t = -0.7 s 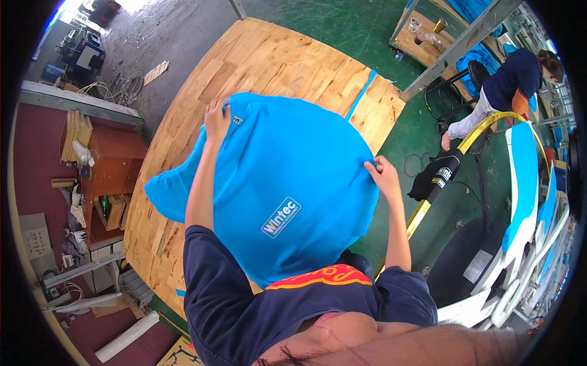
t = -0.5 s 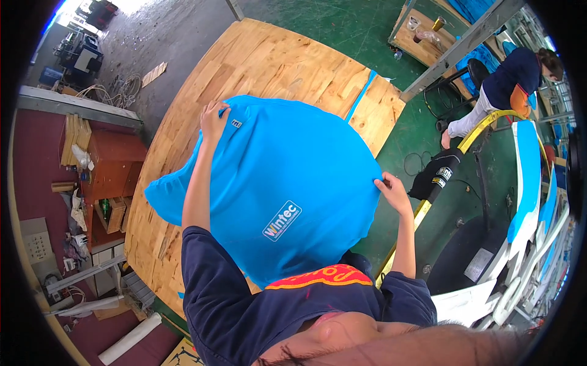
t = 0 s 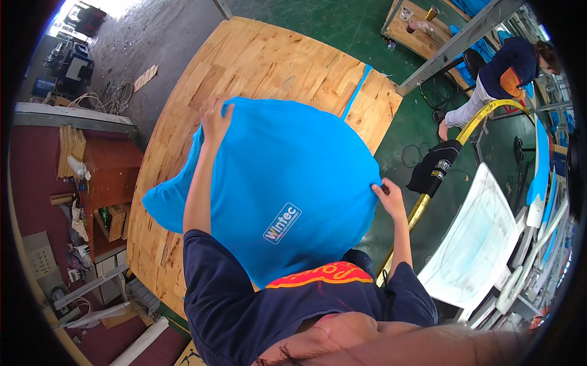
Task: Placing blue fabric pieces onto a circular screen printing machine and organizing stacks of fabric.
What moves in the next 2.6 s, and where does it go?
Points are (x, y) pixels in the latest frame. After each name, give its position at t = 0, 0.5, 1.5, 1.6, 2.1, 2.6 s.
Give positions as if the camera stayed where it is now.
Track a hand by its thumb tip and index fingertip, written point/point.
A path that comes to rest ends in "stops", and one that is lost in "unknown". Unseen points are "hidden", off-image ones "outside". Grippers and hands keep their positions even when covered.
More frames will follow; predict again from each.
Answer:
blue fabric piece with white Wintec logo: (286, 188) (273, 189) (274, 223) (276, 225) (297, 237) (297, 237)
left hand: (233, 107)/(229, 101) (268, 154)/(263, 135) (296, 279)/(295, 274) (295, 279)/(294, 274) (316, 303)/(312, 300) (459, 279)/(445, 273)
right hand: (375, 183)/(380, 188) (384, 178)/(388, 174) (334, 248)/(332, 250) (336, 248)/(333, 250) (381, 295)/(381, 289) (410, 332)/(415, 333)

